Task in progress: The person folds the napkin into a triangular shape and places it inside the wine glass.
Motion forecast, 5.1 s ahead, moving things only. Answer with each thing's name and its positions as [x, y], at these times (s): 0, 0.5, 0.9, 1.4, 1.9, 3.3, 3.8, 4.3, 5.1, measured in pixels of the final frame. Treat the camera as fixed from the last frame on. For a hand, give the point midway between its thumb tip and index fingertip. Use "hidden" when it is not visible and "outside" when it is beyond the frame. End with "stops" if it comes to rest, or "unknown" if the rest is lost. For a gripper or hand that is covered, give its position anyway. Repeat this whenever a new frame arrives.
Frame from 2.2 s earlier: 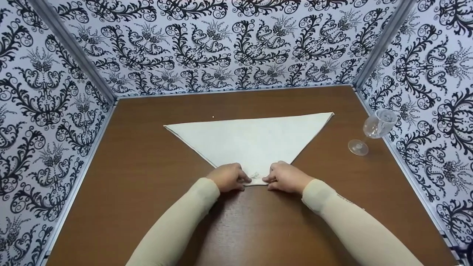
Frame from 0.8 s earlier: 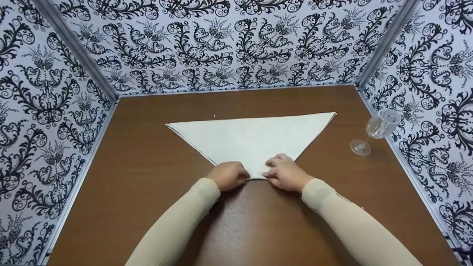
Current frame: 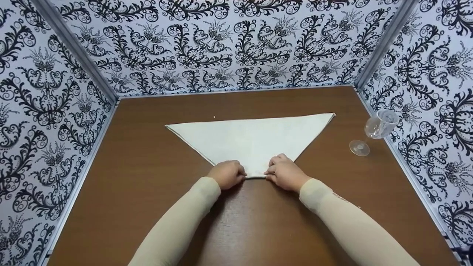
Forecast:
left hand: [246, 179] [242, 175] [248, 178] [252, 181] [249, 177] [251, 176] [252, 176] [252, 176] [251, 169]
right hand: [267, 179] [272, 174] [267, 174] [264, 181] [264, 178] [261, 176] [260, 177] [261, 175] [264, 169]

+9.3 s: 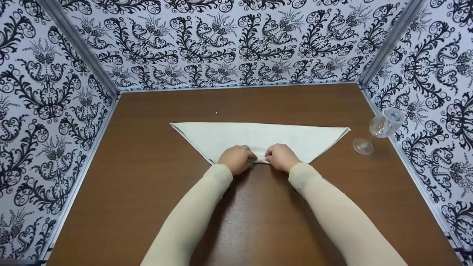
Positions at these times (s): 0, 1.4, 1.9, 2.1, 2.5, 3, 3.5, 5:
left hand: [257, 162] [258, 159] [259, 162] [256, 162] [250, 161] [248, 160] [247, 160] [254, 159]

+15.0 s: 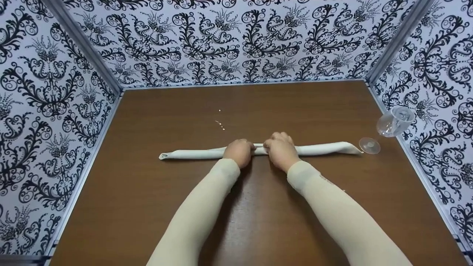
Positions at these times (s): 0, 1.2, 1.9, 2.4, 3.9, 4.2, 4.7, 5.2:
left hand: [256, 152] [256, 151] [261, 155] [260, 153] [258, 151] [258, 150] [257, 150] [243, 152]
right hand: [266, 152] [266, 151] [265, 153] [265, 153] [265, 149] [268, 152] [274, 151] [280, 153]

